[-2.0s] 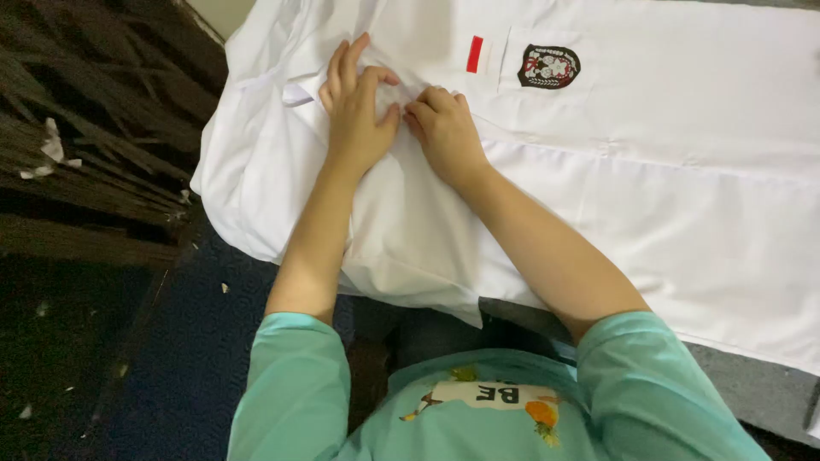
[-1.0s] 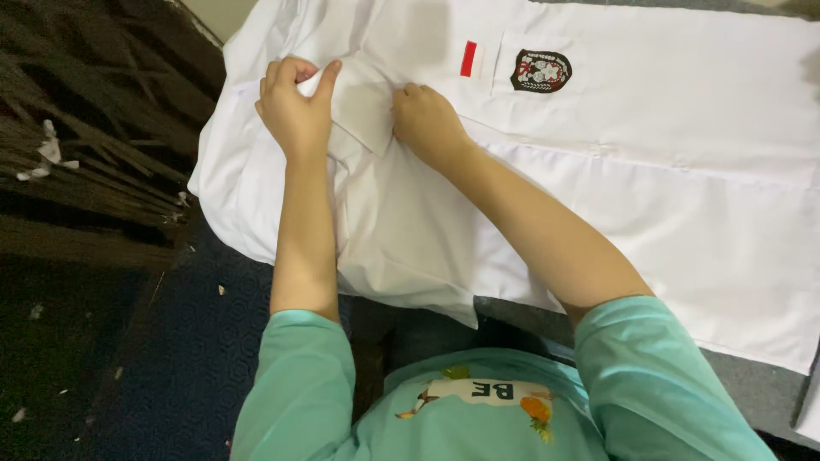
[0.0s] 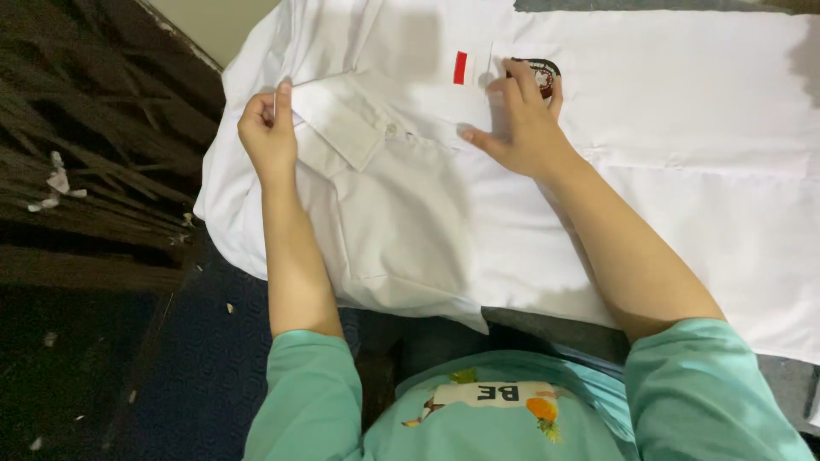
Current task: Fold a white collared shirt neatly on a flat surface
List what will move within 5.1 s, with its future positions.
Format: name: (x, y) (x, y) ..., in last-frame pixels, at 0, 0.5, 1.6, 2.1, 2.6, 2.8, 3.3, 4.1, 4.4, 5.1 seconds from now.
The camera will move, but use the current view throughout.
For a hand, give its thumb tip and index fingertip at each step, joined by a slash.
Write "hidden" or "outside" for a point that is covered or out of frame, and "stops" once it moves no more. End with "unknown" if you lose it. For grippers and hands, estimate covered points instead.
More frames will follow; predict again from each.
left hand: (283, 85)/(284, 113) (281, 88)/(271, 130) (284, 95)/(268, 82) (442, 144)/(448, 136) (449, 147)/(445, 142) (448, 147)/(448, 139) (448, 146)/(450, 136) (452, 148)/(451, 146) (449, 152)/(445, 151) (425, 131)/(427, 118)
right hand: (464, 134)/(490, 95) (495, 139)/(498, 141) (511, 156)/(503, 138) (461, 166)/(460, 157) (455, 163)/(453, 150) (460, 164)/(458, 152) (458, 152)/(462, 149) (455, 144)/(464, 145) (464, 148)/(462, 146) (516, 111)/(537, 118)

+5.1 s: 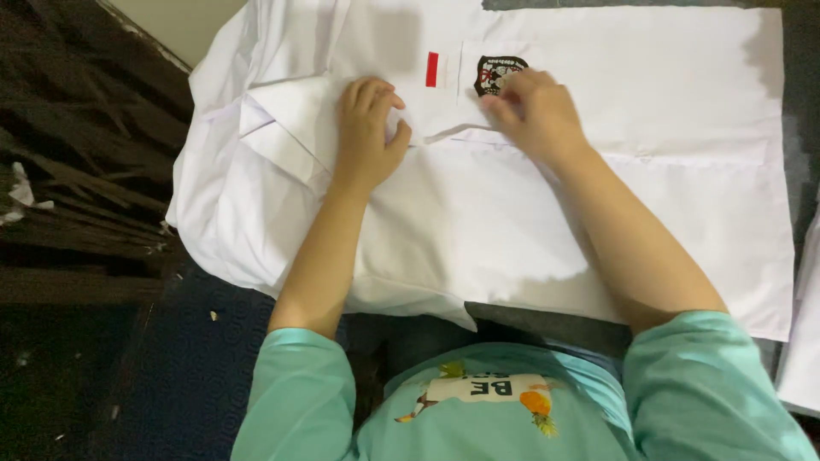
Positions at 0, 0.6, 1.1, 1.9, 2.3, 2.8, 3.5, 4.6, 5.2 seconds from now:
left hand: (399, 123)/(400, 110) (400, 130)/(354, 71) (395, 136)/(352, 72) (485, 112)/(461, 77) (474, 127)/(447, 76) (480, 143)/(475, 96) (487, 138)/(490, 133) stops
right hand: (489, 101)/(510, 107) (679, 124)/(726, 90) (709, 132)/(751, 96) (631, 105)/(679, 66) (647, 102)/(692, 64) (651, 105)/(673, 72) (494, 154)/(496, 145) (496, 151)/(502, 148) (497, 137)/(504, 140)

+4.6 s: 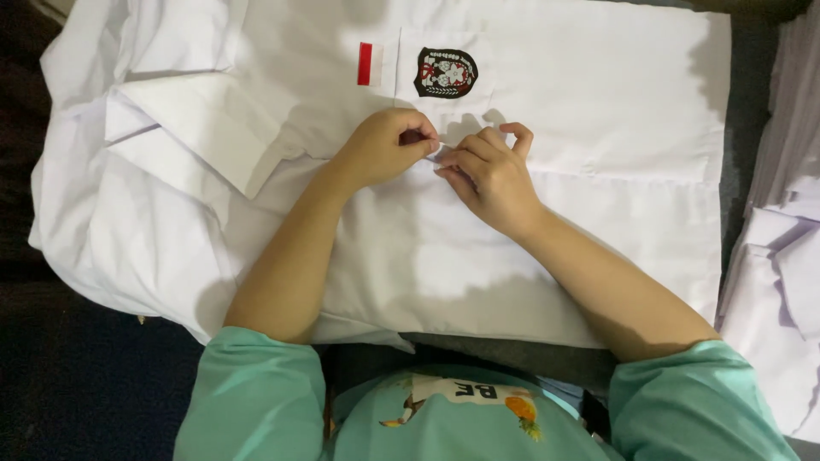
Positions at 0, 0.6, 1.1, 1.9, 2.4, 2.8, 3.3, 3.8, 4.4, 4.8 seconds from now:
left hand: (432, 148)/(433, 146) (436, 149)/(438, 144) (435, 147)/(437, 143) (434, 169)/(438, 157) (434, 168)/(429, 159) (431, 164)/(427, 160) (412, 112)/(401, 88) (436, 171)/(376, 68) (433, 176)/(441, 96) (509, 167)/(515, 155)
right hand: (442, 168)/(449, 164) (442, 155)/(451, 157) (439, 155)/(450, 158) (443, 157)/(453, 157) (444, 151)/(453, 158) (447, 147)/(453, 155) (527, 119)/(527, 107) (613, 79)/(645, 51) (659, 105)/(690, 74) (540, 191)/(540, 194)

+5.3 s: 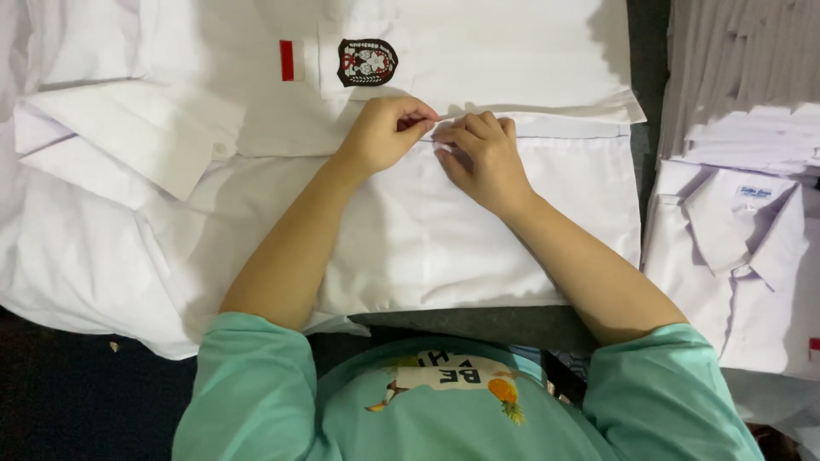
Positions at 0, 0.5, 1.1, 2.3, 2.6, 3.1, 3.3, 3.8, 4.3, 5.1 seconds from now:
left hand: (431, 125)/(437, 120) (432, 127)/(438, 122) (434, 129)/(437, 125) (436, 149)/(441, 138) (432, 150)/(436, 135) (437, 145)/(436, 143) (436, 150)/(437, 146) (447, 144)/(433, 131) (432, 145)/(425, 145) (430, 132)/(436, 132)
right hand: (441, 156)/(441, 145) (438, 159)/(430, 150) (441, 150)/(447, 149) (442, 136)/(445, 128) (445, 136)/(446, 138) (447, 138)/(445, 136) (448, 136)/(445, 140) (438, 137)/(441, 133) (442, 142)/(446, 142) (434, 141)/(445, 135)

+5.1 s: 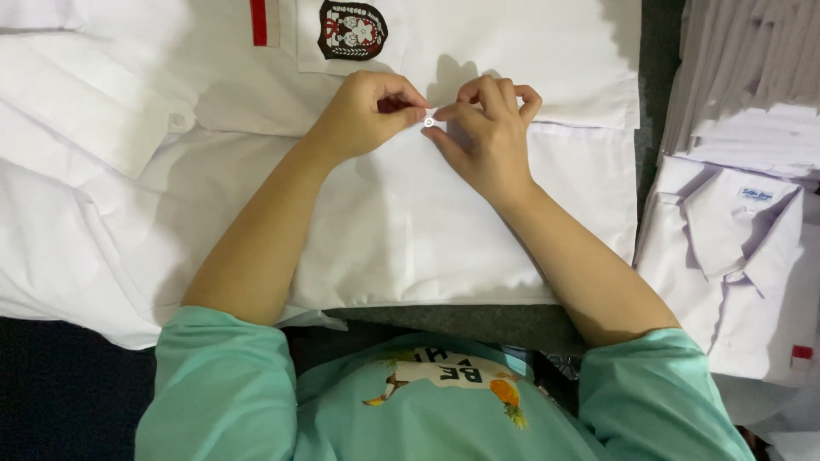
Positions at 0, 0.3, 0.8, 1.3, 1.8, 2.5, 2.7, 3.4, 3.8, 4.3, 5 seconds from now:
left hand: (423, 113)/(429, 114) (421, 108)/(421, 114) (421, 111)/(413, 119) (422, 108)/(417, 119) (425, 112)/(427, 120) (431, 133)/(430, 122) (430, 134)/(427, 123) (426, 130)/(428, 121) (425, 127)/(431, 126) (457, 133)/(456, 119) (504, 112)/(509, 105)
right hand: (427, 124)/(439, 118) (428, 121)/(438, 121) (427, 128)/(435, 132) (425, 123)/(436, 125) (429, 116)/(443, 127) (436, 114)/(444, 122) (437, 115)/(443, 123) (433, 127)/(441, 120) (522, 133)/(521, 127) (550, 130)/(552, 131) (514, 144)/(519, 137)

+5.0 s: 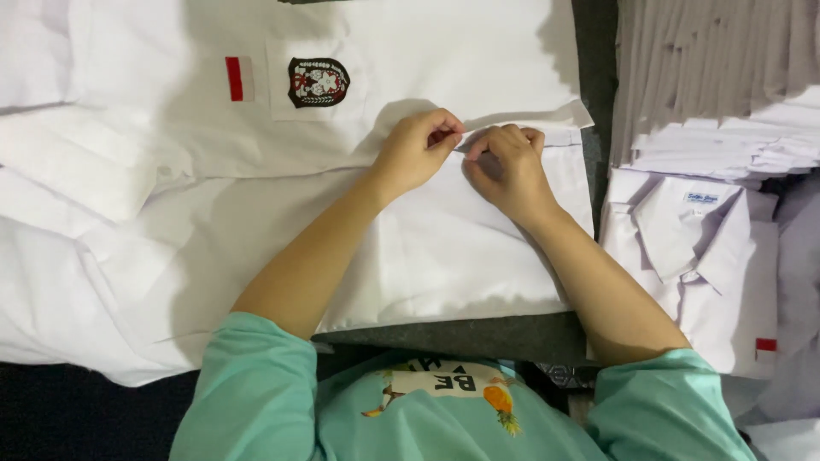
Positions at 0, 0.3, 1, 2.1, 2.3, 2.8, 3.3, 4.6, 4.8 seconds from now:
left hand: (459, 139)/(462, 133) (462, 141)/(467, 134) (463, 140)/(468, 133) (465, 158)/(468, 148) (464, 157)/(467, 146) (465, 157)/(464, 152) (475, 139)/(449, 100) (407, 111)/(357, 46) (445, 117)/(409, 54)
right hand: (469, 167)/(472, 160) (475, 166)/(476, 155) (473, 158)/(480, 153) (477, 146)/(483, 150) (478, 146)/(483, 150) (479, 143)/(481, 151) (548, 146)/(544, 129) (585, 151)/(589, 136) (613, 138)/(588, 129)

